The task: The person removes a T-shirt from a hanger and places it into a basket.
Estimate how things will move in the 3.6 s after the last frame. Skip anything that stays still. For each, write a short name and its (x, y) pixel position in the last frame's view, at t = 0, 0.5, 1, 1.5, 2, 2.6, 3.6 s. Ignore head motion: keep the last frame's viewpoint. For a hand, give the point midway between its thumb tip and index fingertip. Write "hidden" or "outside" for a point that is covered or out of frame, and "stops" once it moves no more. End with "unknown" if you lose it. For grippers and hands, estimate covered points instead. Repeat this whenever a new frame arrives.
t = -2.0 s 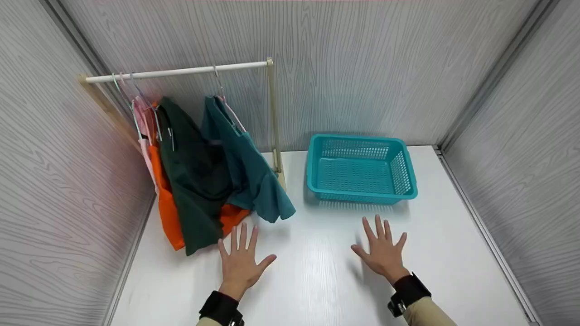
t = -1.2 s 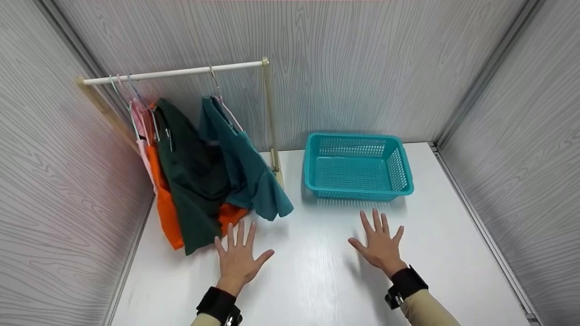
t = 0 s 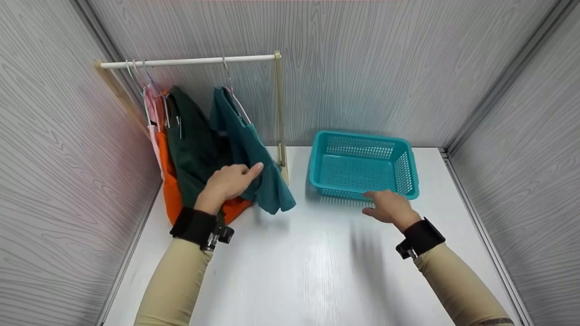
teal T-shirt: (250, 152) (259, 168) (257, 169) (251, 168) (244, 166) (233, 178) (294, 198)
pink wire hanger: (234, 97) (234, 97) (231, 96) (228, 95) (233, 90) (248, 129) (321, 157)
left hand: (252, 167) (260, 146) (249, 143) (236, 126) (221, 129) (200, 150) (261, 164)
right hand: (360, 199) (353, 198) (351, 198) (350, 201) (346, 201) (343, 201) (347, 165)

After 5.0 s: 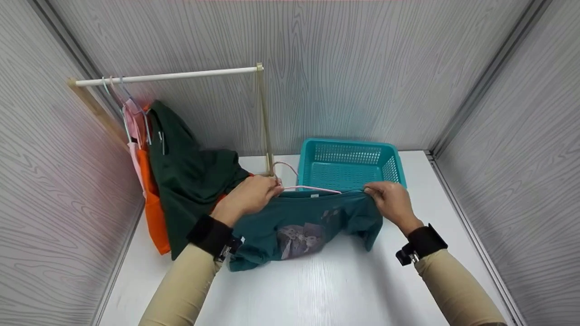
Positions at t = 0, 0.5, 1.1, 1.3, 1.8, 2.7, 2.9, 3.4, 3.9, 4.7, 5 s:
teal T-shirt: hidden (303, 226) (296, 237) (294, 240) (308, 234) (290, 244) stops
pink wire hanger: hidden (295, 185) (311, 182) (317, 180) (300, 184) (244, 179) (236, 180) (237, 142) (252, 116) stops

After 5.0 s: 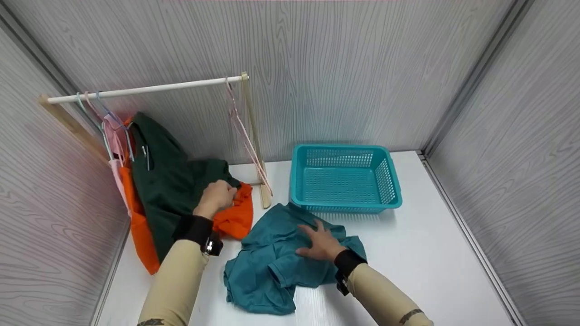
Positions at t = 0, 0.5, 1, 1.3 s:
teal T-shirt: (285, 255) (288, 259) (296, 265) (316, 242)
left hand: (232, 190) (246, 228) (248, 240) (249, 242)
right hand: (296, 236) (288, 260) (311, 250) (321, 223)

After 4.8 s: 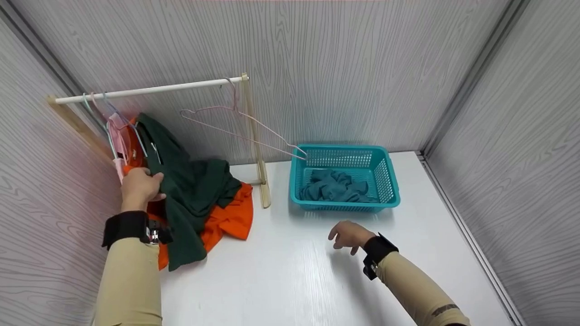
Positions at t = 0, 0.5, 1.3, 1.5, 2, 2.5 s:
dark green T-shirt: (183, 188) (183, 188) (183, 206) (183, 214) (184, 217) (213, 210)
blue wire hanger: (136, 134) (143, 126) (162, 157) (176, 169) (201, 186) (225, 197)
left hand: (151, 167) (149, 160) (141, 202) (148, 205) (155, 208) (176, 201)
right hand: (328, 240) (327, 242) (325, 246) (325, 246) (321, 237) (298, 204)

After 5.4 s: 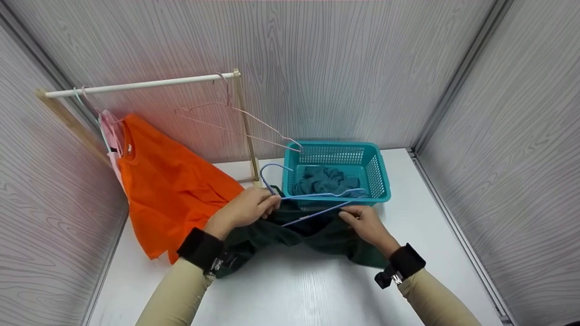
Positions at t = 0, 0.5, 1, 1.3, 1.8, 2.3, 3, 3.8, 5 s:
dark green T-shirt: (304, 235) (296, 247) (283, 247) stops
blue wire hanger: (292, 205) (304, 203) (296, 202) (265, 202) (211, 209) (212, 170) (222, 131) (219, 142) (219, 142)
left hand: (275, 200) (295, 195) (288, 194) (256, 195) (211, 194) (209, 141) (217, 104) (210, 145) (237, 223)
right hand: (335, 208) (290, 230) (287, 242) (304, 240) (317, 243) (320, 244) (321, 246) (312, 238) (284, 250)

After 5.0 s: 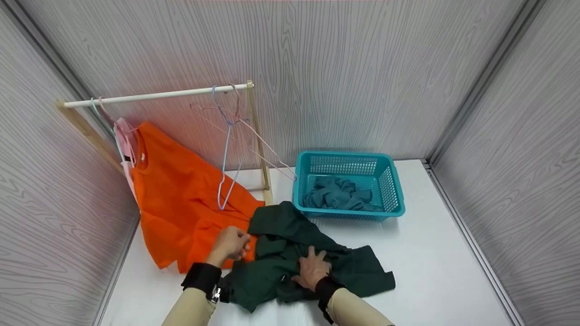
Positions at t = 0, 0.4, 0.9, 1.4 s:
dark green T-shirt: (295, 258) (301, 261) (307, 267) (309, 272)
left hand: (247, 234) (252, 241) (254, 248) (255, 250)
right hand: (293, 263) (307, 262) (307, 254) (313, 266)

